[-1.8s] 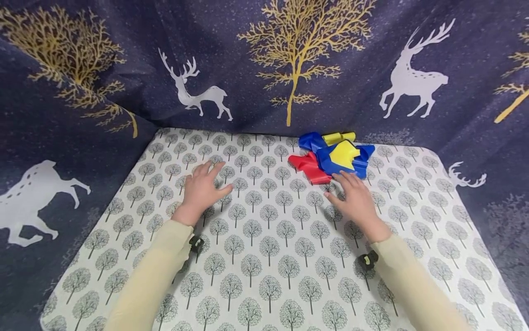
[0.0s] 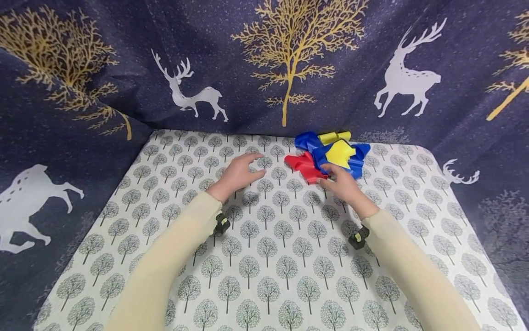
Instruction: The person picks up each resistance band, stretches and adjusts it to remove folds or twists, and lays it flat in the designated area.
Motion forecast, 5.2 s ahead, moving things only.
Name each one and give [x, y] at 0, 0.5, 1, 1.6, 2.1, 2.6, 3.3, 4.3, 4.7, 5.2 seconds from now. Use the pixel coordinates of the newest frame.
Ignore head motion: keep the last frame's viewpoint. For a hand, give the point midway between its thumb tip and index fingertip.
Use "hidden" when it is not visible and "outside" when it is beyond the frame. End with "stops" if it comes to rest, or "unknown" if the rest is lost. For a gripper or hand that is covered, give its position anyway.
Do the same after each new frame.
red resistance band: [307, 166] [307, 166] [307, 166] [306, 167] [306, 167] [307, 169] [309, 182] [313, 194] [314, 199] [315, 198]
left hand: [264, 163] [273, 161] [281, 161] [287, 162] [292, 163] [297, 166] [299, 168] [301, 178] [290, 185] [280, 191]
right hand: [320, 172] [320, 174] [320, 174] [320, 173] [319, 176] [319, 177] [316, 198] [313, 217] [321, 218] [319, 220]

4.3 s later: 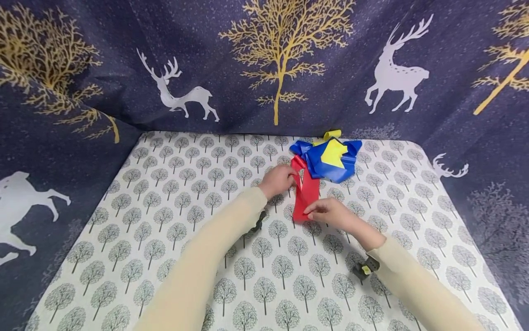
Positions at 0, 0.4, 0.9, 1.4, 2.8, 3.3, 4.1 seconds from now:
red resistance band: [306, 192] [308, 198] [308, 196] [289, 209] [265, 193] [268, 189] [258, 190]
left hand: [294, 177] [283, 184] [273, 190] [260, 194] [225, 186] [227, 192] [213, 181]
right hand: [307, 216] [315, 216] [312, 218] [306, 218] [298, 197] [302, 178] [301, 165]

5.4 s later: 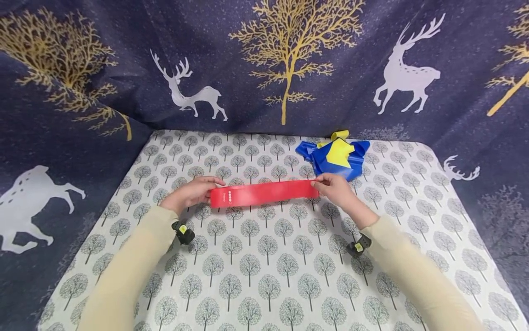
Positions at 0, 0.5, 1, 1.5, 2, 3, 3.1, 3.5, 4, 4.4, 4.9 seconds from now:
red resistance band: [264, 193] [260, 201] [261, 202] [261, 202] [260, 202] [258, 213] [258, 215] [258, 218] [259, 220] [257, 225] [257, 228]
left hand: [220, 188] [217, 188] [215, 191] [211, 194] [209, 200] [205, 216] [203, 217] [203, 220] [204, 224] [201, 230] [200, 230]
right hand: [313, 186] [304, 195] [306, 201] [308, 200] [309, 205] [311, 218] [311, 220] [312, 225] [313, 228] [312, 231] [312, 237]

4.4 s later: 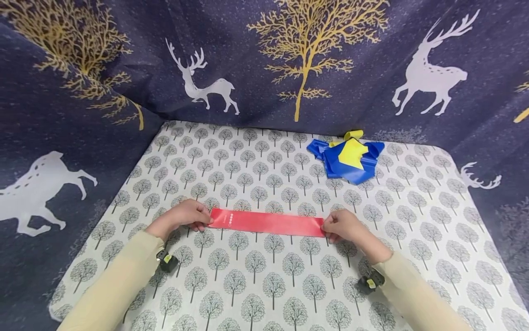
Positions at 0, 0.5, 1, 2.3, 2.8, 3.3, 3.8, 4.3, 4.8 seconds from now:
left hand: [209, 224] [208, 225] [209, 224] [216, 209] [231, 190] [246, 183] [265, 173] [278, 165] [296, 167]
right hand: [322, 232] [322, 238] [321, 238] [323, 225] [330, 207] [338, 195] [342, 187] [346, 178] [344, 173]

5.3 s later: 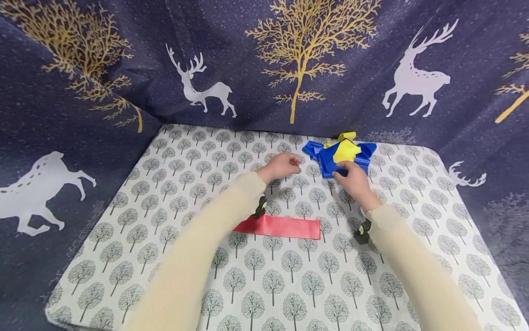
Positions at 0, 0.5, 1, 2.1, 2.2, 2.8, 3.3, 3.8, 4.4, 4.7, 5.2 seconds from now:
blue resistance band: [335, 162] [333, 161] [334, 157] [336, 161] [336, 161] [336, 166] [331, 167] [324, 177] [303, 187] [292, 192] [282, 192]
left hand: [300, 166] [310, 166] [319, 168] [318, 171] [318, 170] [312, 157] [303, 167] [292, 180] [266, 185] [258, 183] [249, 182]
right hand: [336, 168] [332, 168] [330, 169] [321, 180] [320, 182] [336, 179] [344, 169] [357, 161] [345, 173] [328, 191] [320, 203]

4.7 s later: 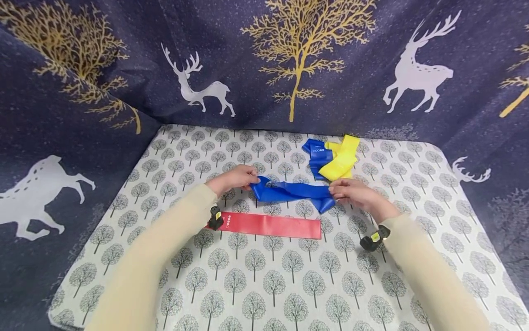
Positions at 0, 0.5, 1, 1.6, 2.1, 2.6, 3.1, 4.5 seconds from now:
blue resistance band: [292, 191] [281, 192] [279, 184] [286, 187] [279, 194] [277, 195] [283, 196] [278, 179]
left hand: [257, 183] [248, 182] [243, 178] [249, 179] [246, 190] [255, 188] [277, 185] [253, 139]
right hand: [329, 190] [321, 203] [326, 185] [325, 180] [319, 183] [311, 194] [306, 187] [298, 201]

